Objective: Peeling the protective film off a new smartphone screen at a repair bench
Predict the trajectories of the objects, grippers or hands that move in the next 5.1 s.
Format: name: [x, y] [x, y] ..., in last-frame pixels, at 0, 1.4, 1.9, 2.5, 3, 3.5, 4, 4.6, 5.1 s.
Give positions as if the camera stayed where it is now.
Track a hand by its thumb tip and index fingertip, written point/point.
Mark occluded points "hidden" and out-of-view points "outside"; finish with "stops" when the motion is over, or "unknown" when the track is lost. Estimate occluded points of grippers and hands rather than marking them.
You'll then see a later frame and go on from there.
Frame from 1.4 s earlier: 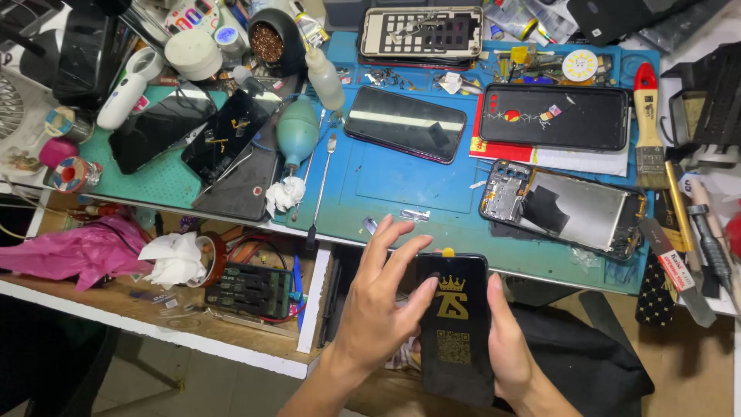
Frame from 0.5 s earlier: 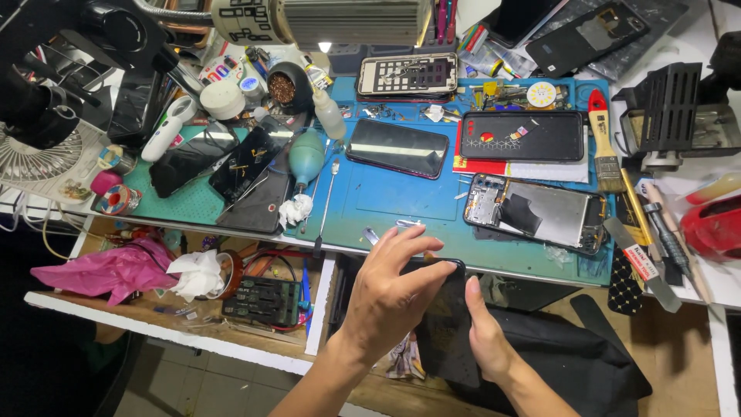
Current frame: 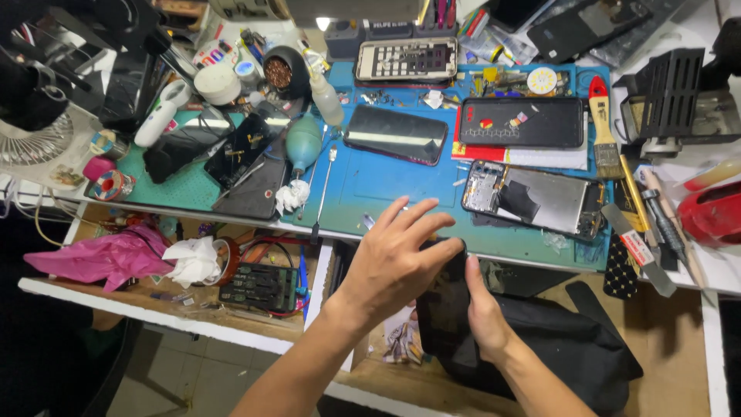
black smartphone with gold crown logo screen film: [447, 303] [478, 275] [475, 273] [471, 273] [468, 267] [468, 276] stops
left hand: [444, 242]/[454, 248] [470, 335]/[469, 300] [474, 335]/[472, 282] [478, 332]/[470, 269] [475, 330]/[468, 266] [472, 335]/[420, 245] [466, 329]/[413, 232] [467, 327]/[419, 223] [467, 326]/[432, 222]
right hand: [474, 258]/[414, 294] [532, 253]/[455, 243] [529, 253]/[452, 247] [516, 246]/[449, 244] [467, 292]/[444, 237] [466, 298]/[451, 237] [456, 302]/[444, 240] [452, 297]/[446, 238] [451, 293]/[441, 240]

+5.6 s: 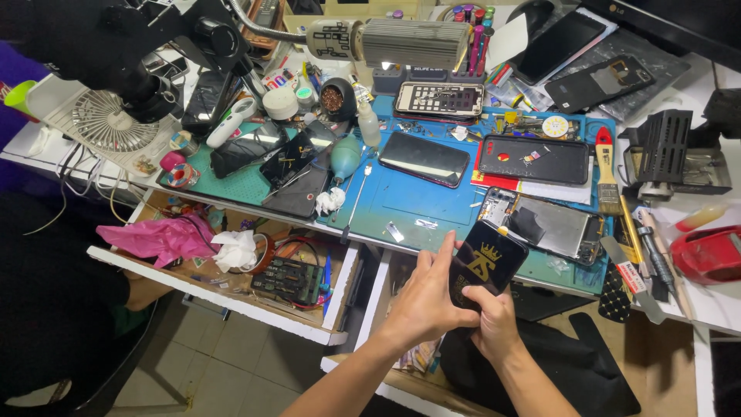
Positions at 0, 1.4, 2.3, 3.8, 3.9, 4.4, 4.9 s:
black smartphone with gold crown logo screen film: [479, 278] [444, 292] [446, 284] [451, 288] stops
left hand: [482, 318]/[455, 231] [437, 246]/[443, 234] [433, 232]/[439, 236] [420, 242]/[429, 238] [418, 239]/[429, 238] [417, 236]/[423, 241] [420, 240]/[427, 235]
right hand: [465, 287]/[461, 263] [438, 308]/[428, 290] [438, 312]/[434, 287] [439, 289]/[432, 268] [437, 289]/[430, 268] [437, 288]/[431, 270] [440, 288]/[437, 267]

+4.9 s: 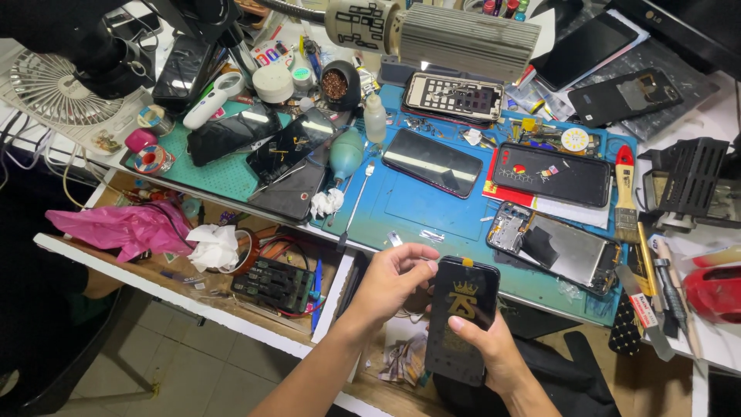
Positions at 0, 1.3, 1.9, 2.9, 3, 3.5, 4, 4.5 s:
black smartphone with gold crown logo screen film: [461, 320] [464, 321] [465, 324] [461, 328] [461, 328] [456, 318] [437, 303] [431, 288]
left hand: [433, 266]/[439, 259] [447, 294]/[447, 286] [465, 322]/[469, 298] [463, 321]/[460, 319] [464, 320]/[461, 320] [458, 304]/[458, 308] [439, 287]/[445, 289] [431, 274]/[433, 279]
right hand: [450, 318]/[443, 290] [503, 293]/[451, 284] [483, 308]/[452, 304] [476, 313]/[442, 311] [478, 315]/[445, 310] [478, 304]/[452, 286] [459, 305]/[455, 304] [459, 310]/[468, 320]

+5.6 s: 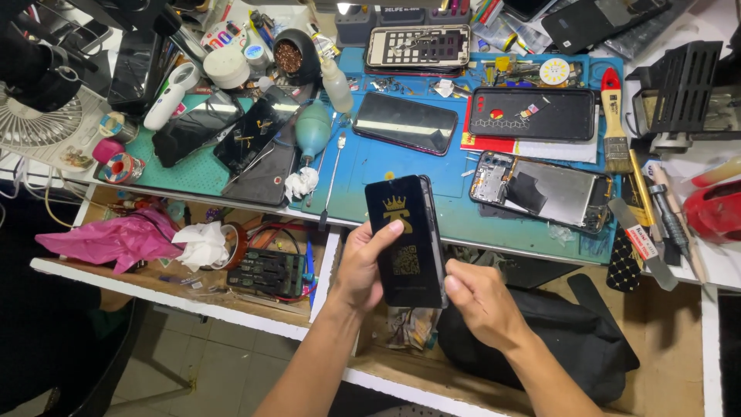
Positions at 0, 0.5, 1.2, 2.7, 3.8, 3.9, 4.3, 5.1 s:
black smartphone with gold crown logo screen film: [405, 242] [400, 226] [402, 238] [436, 287] [435, 297] [435, 299] [435, 309] [430, 303]
left hand: [401, 226]/[405, 222] [394, 214]/[400, 215] [386, 217]/[404, 213] [438, 286]/[435, 289] [432, 303]/[425, 306] [431, 306]/[425, 307] [430, 319]/[425, 320] [429, 310]/[420, 311]
right hand: [448, 278]/[469, 298] [449, 285]/[475, 305] [465, 303]/[462, 316] [496, 264]/[493, 282] [486, 282]/[501, 295] [486, 284]/[500, 297] [475, 301]/[501, 308] [469, 291]/[498, 304]

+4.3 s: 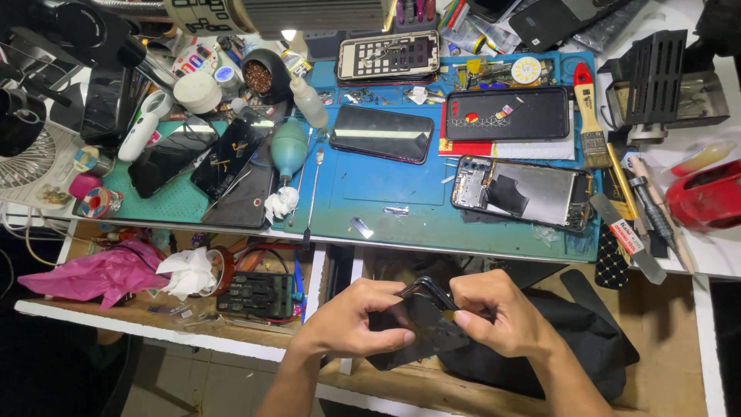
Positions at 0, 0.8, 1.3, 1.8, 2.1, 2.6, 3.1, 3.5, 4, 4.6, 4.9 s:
black smartphone with gold crown logo screen film: [417, 323] [412, 317] [409, 307] [413, 310] [415, 311] [416, 304] [417, 312] [412, 315] [413, 308] [412, 306] [407, 298]
left hand: [412, 334]/[407, 335] [410, 326]/[402, 326] [403, 316]/[400, 315] [408, 319]/[409, 318] [410, 326]/[405, 323] [409, 319]/[399, 319] [409, 326]/[400, 325] [405, 324]/[397, 325] [407, 318]/[405, 319] [413, 312]/[402, 317] [407, 297]/[408, 298]
right hand: [455, 313]/[484, 317] [451, 301]/[481, 312] [453, 300]/[461, 303] [460, 305]/[482, 316] [458, 312]/[481, 321] [458, 308]/[477, 316] [449, 311]/[480, 317] [447, 306]/[472, 316] [464, 299]/[467, 312] [464, 291]/[482, 309] [469, 279]/[449, 281]

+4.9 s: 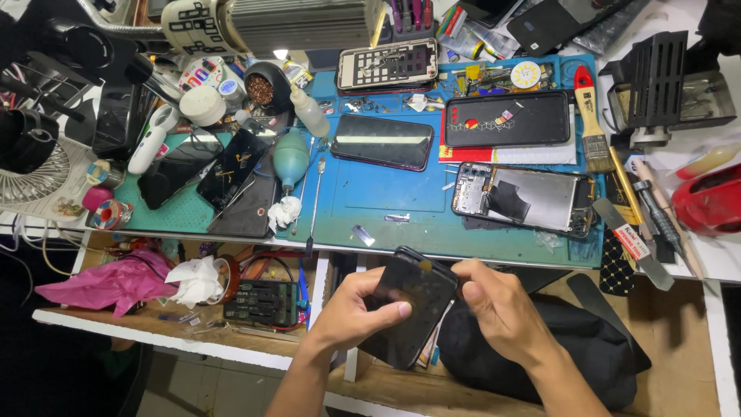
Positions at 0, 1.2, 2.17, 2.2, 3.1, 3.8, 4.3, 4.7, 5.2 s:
black smartphone with gold crown logo screen film: [408, 307] [451, 265] [478, 271] [478, 271] [480, 279] [485, 276] [492, 275] [492, 272] [485, 276]
left hand: [408, 306]/[409, 307] [457, 248]/[457, 265] [449, 274]/[417, 296] [449, 274]/[418, 296] [429, 246]/[410, 275] [451, 243]/[429, 267] [462, 291]/[437, 306] [460, 283]/[439, 302] [448, 284]/[420, 301]
right hand: [469, 287]/[451, 289] [484, 244]/[453, 235] [516, 242]/[489, 231] [517, 242]/[493, 232] [521, 245]/[495, 237] [523, 241]/[496, 224] [532, 243]/[500, 229] [530, 244]/[503, 228] [528, 249]/[491, 238]

